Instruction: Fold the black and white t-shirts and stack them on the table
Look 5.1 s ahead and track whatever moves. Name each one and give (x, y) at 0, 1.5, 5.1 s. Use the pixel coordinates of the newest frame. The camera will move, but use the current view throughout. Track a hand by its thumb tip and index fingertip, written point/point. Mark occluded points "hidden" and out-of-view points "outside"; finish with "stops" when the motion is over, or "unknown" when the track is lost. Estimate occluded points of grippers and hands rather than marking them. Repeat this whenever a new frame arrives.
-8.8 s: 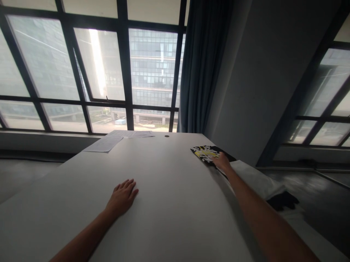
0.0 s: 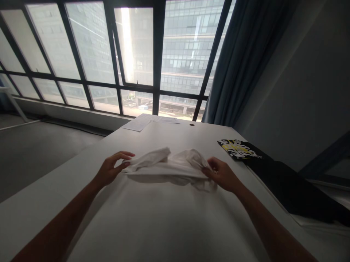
white t-shirt: (170, 169) (159, 196) (103, 177)
large plain black t-shirt: (295, 191) (295, 191) (177, 173)
left hand: (131, 164)/(131, 164) (120, 176)/(128, 163) (139, 156)/(139, 154)
right hand: (201, 173)/(202, 171) (175, 175)/(176, 177) (217, 170)/(212, 171)

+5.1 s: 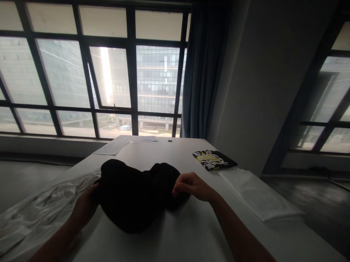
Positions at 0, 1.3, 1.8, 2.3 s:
large plain black t-shirt: (139, 195) (132, 202) (40, 159) hidden
left hand: (104, 184)/(107, 181) (111, 216)/(122, 201) (6, 187)/(6, 176) unknown
right hand: (176, 184)/(175, 186) (180, 202)/(175, 186) (134, 142)/(137, 129) (184, 180)/(183, 174)

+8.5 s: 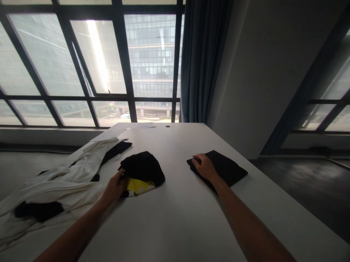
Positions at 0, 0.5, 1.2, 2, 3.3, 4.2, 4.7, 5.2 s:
black t-shirt with yellow and white print: (142, 174) (145, 189) (144, 197) (82, 155) (43, 216) stops
black t-shirt with small lettering: (219, 170) (212, 171) (212, 171) (212, 171) (136, 220) (81, 206) (49, 197) outside
left hand: (128, 180)/(128, 175) (136, 199)/(140, 179) (127, 184)/(127, 170) (59, 180)/(58, 174) (146, 210)/(145, 179) unknown
right hand: (194, 161)/(192, 157) (168, 191)/(159, 189) (177, 177)/(174, 175) (154, 152)/(151, 143) (158, 214)/(152, 214) (176, 194)/(175, 194) (178, 196)/(176, 194) unknown

